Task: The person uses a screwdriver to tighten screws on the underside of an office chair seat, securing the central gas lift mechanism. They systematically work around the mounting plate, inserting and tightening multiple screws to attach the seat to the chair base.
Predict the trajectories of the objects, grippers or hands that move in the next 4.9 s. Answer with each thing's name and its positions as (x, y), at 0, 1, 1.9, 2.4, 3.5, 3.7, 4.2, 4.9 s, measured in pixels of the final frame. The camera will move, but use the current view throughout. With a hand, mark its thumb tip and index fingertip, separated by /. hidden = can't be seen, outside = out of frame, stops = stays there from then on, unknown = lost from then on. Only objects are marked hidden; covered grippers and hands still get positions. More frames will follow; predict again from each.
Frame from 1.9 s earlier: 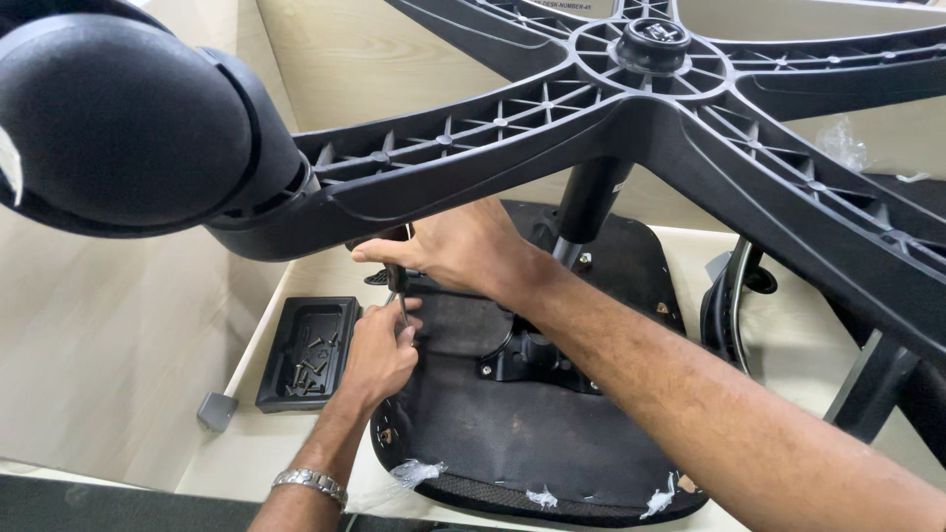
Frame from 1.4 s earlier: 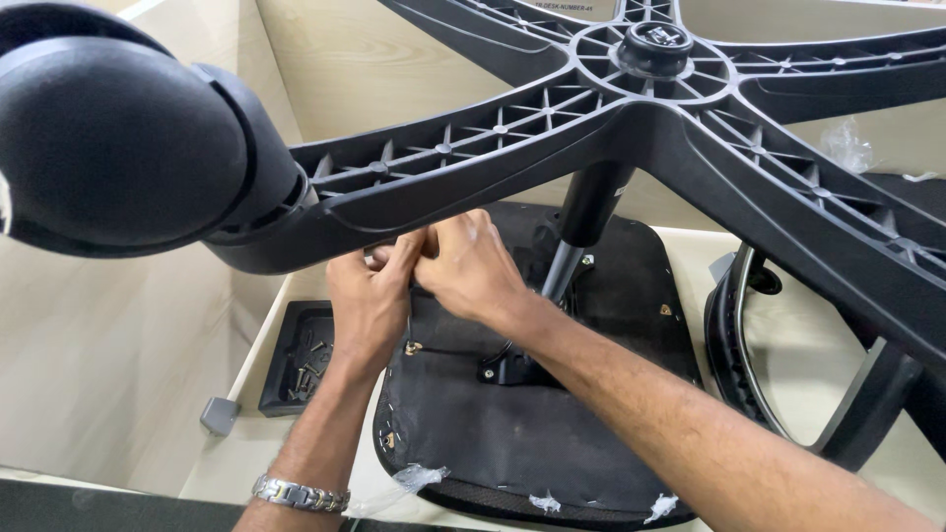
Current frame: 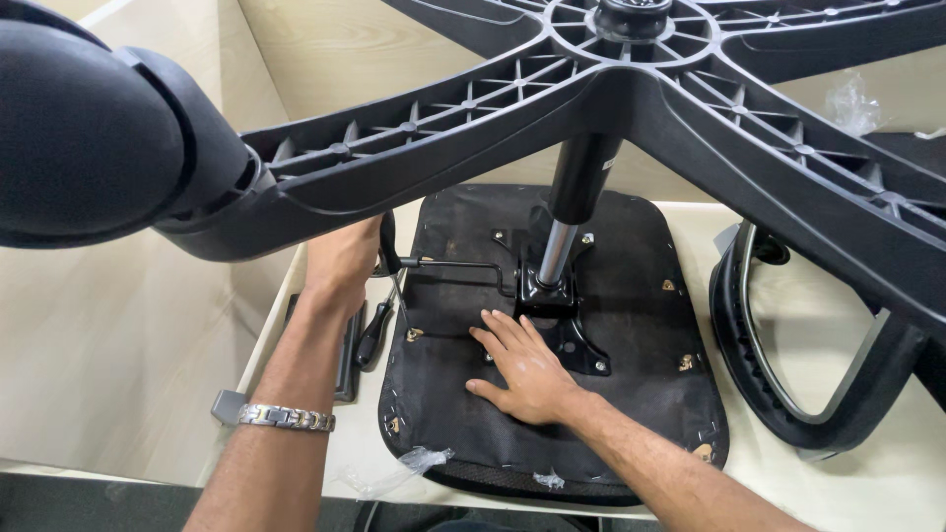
large black-handled screwdriver: (392, 259) (390, 243) (403, 230) (402, 259) (388, 263) (394, 262) (394, 262) (401, 260)
left hand: (378, 188)/(371, 189) (444, 223)/(412, 221) (438, 203)/(429, 215) (402, 196)/(415, 226) (368, 191)/(402, 223) (392, 201)/(407, 220) (415, 201)/(414, 204) (408, 197)/(417, 225)

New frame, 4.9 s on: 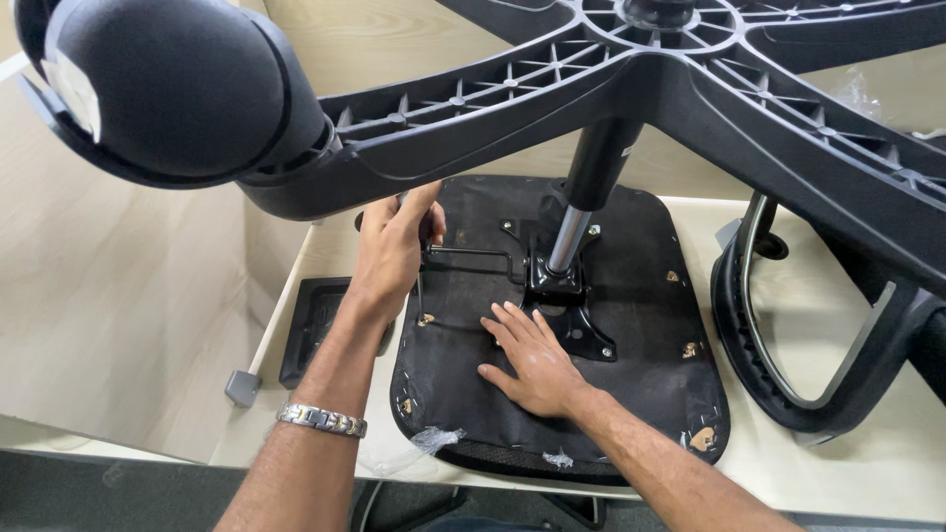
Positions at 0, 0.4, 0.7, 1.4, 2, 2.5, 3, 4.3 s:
large black-handled screwdriver: (423, 244) (404, 249) (407, 253) (410, 244) (413, 240) (445, 235) (405, 243) (484, 268)
left hand: (432, 182)/(438, 210) (389, 176)/(410, 204) (427, 194)/(418, 178) (402, 176)/(419, 214) (414, 165)/(417, 199) (467, 178)/(455, 224) (393, 177)/(411, 209) (335, 338)/(330, 330)

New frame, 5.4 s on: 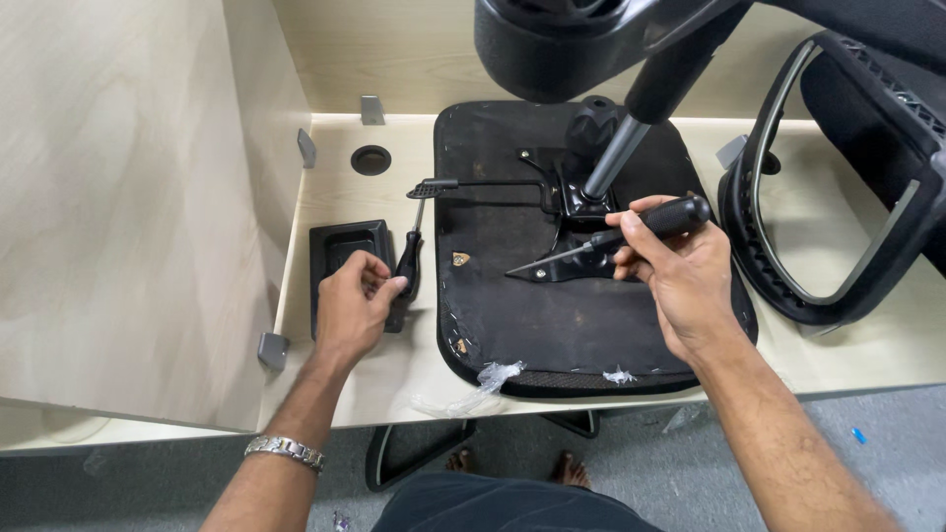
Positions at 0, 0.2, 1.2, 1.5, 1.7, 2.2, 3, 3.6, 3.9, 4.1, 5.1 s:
large black-handled screwdriver: (621, 236) (657, 245) (664, 253) (648, 248) (635, 249) (566, 244) (521, 229) (491, 244) (499, 251) stops
small metal screw: hidden (439, 278) (460, 345) (462, 346) (463, 349) (466, 345) (460, 341) stops
left hand: (404, 280)/(385, 278) (444, 284)/(439, 288) (454, 339)/(451, 342) (461, 338)/(452, 345) (461, 343)/(460, 345) (469, 348)/(462, 343) (460, 350)/(451, 350) (458, 349)/(454, 349) (472, 357)/(453, 352) (467, 351)/(453, 354) (470, 360)/(455, 342)
right hand: (628, 221)/(630, 210) (656, 217)/(662, 212) (641, 221)/(638, 230) (625, 215)/(622, 224) (610, 216)/(607, 221) (547, 226)/(549, 226) (514, 212)/(523, 161) (499, 236)/(492, 192) (508, 239)/(503, 187) (508, 243)/(502, 191) (479, 216)/(483, 187)

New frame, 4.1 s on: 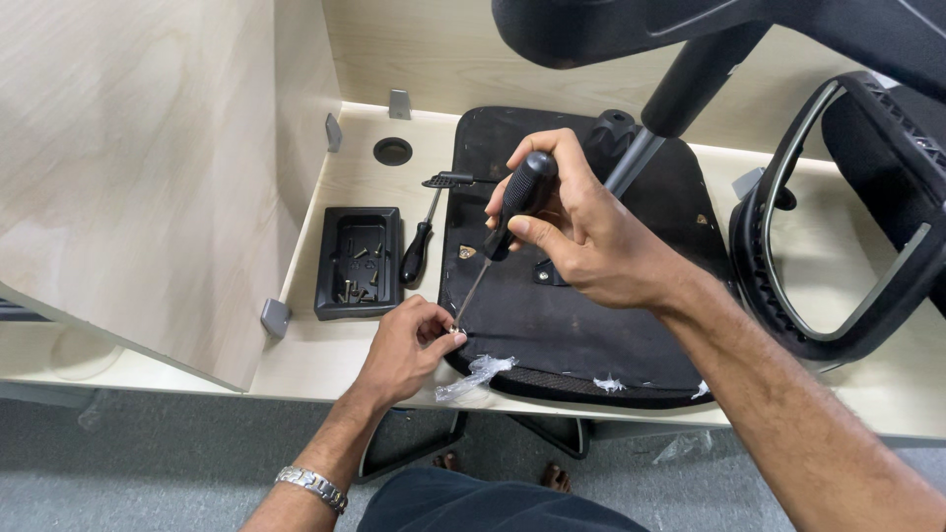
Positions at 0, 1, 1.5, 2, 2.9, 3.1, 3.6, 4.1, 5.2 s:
large black-handled screwdriver: (504, 231) (499, 229) (497, 242) (487, 242) (469, 244) (471, 249) (485, 250) (481, 262) (477, 262)
left hand: (465, 338)/(451, 340) (467, 346)/(454, 328) (475, 314)/(475, 308) (465, 312)/(480, 305) (450, 323)/(453, 324) (449, 323)/(460, 323) (454, 327)/(459, 333) (458, 327)/(456, 323) (453, 328)/(462, 321)
right hand: (514, 223)/(515, 172) (490, 191)/(496, 166) (488, 226)/(499, 193) (477, 231)/(470, 173) (493, 219)/(471, 162) (468, 242)/(470, 191) (479, 237)/(472, 195) (469, 254)/(495, 218) (486, 261)/(464, 213)

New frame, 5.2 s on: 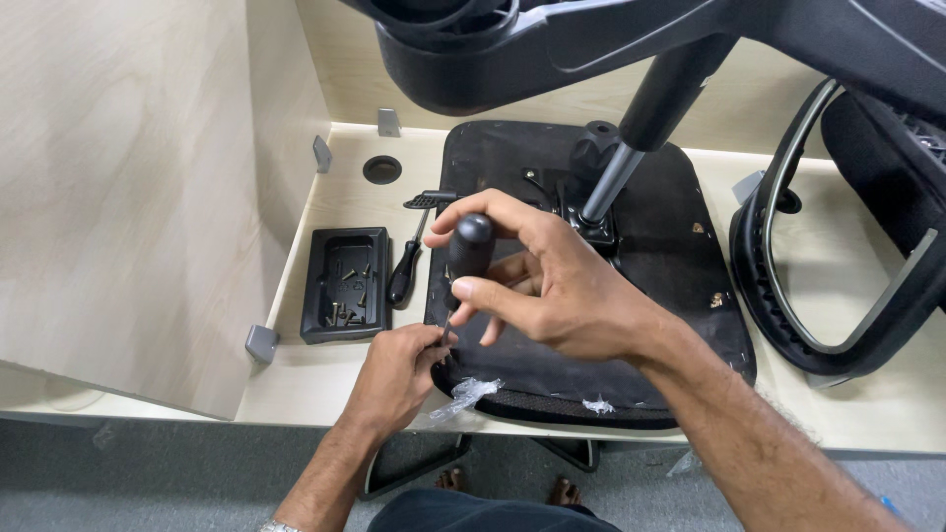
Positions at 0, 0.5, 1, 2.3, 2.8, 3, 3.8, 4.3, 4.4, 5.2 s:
large black-handled screwdriver: (461, 285) (460, 283) (458, 286) (429, 274) (440, 278) (446, 280) (439, 278) (443, 277) (439, 278) (431, 273)
left hand: (443, 349)/(454, 341) (445, 348)/(453, 343) (479, 359)/(447, 322) (406, 215)/(436, 206) (456, 244)/(456, 214) (443, 240)/(473, 220) (486, 270)/(462, 208) (485, 280)/(452, 209) (473, 262)/(444, 222) (455, 264)/(443, 215)
right hand: (459, 294)/(438, 242) (438, 302)/(445, 249) (425, 286)/(475, 265) (430, 292)/(416, 274) (435, 314)/(435, 278) (436, 311)/(433, 297) (436, 325)/(438, 303) (440, 314)/(435, 291) (433, 316)/(429, 283) (429, 309)/(430, 292)

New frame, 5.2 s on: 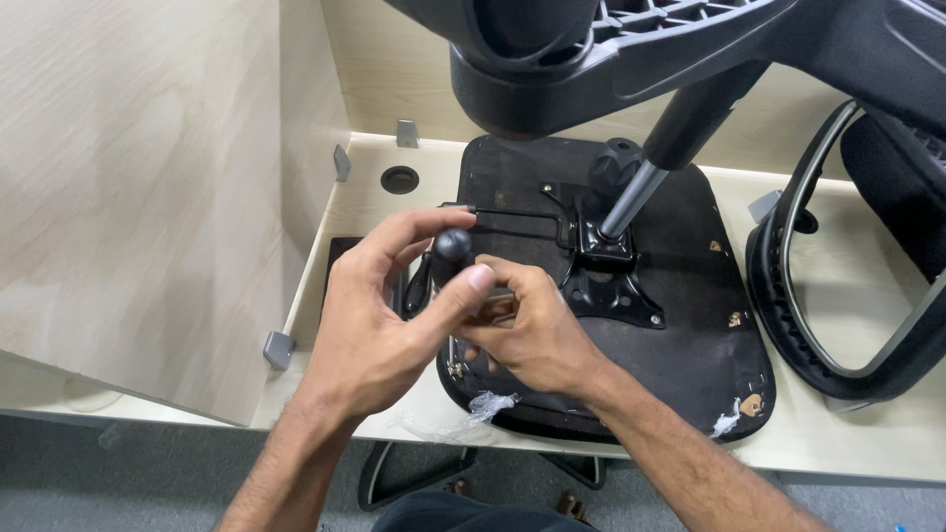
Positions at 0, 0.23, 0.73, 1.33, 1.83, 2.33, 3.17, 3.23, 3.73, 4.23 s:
left hand: (480, 279)/(468, 229) (464, 266)/(461, 224) (456, 265)/(451, 215) (448, 268)/(466, 223) (475, 292)/(446, 219) (492, 282)/(452, 212) (458, 262)/(462, 207) (467, 262)/(461, 205) (475, 278)/(453, 200) (443, 255)/(459, 196)
right hand: (448, 320)/(448, 303) (445, 325)/(440, 291) (453, 323)/(435, 288) (443, 314)/(442, 289) (452, 316)/(448, 293) (447, 317)/(450, 305) (451, 314)/(443, 292) stops

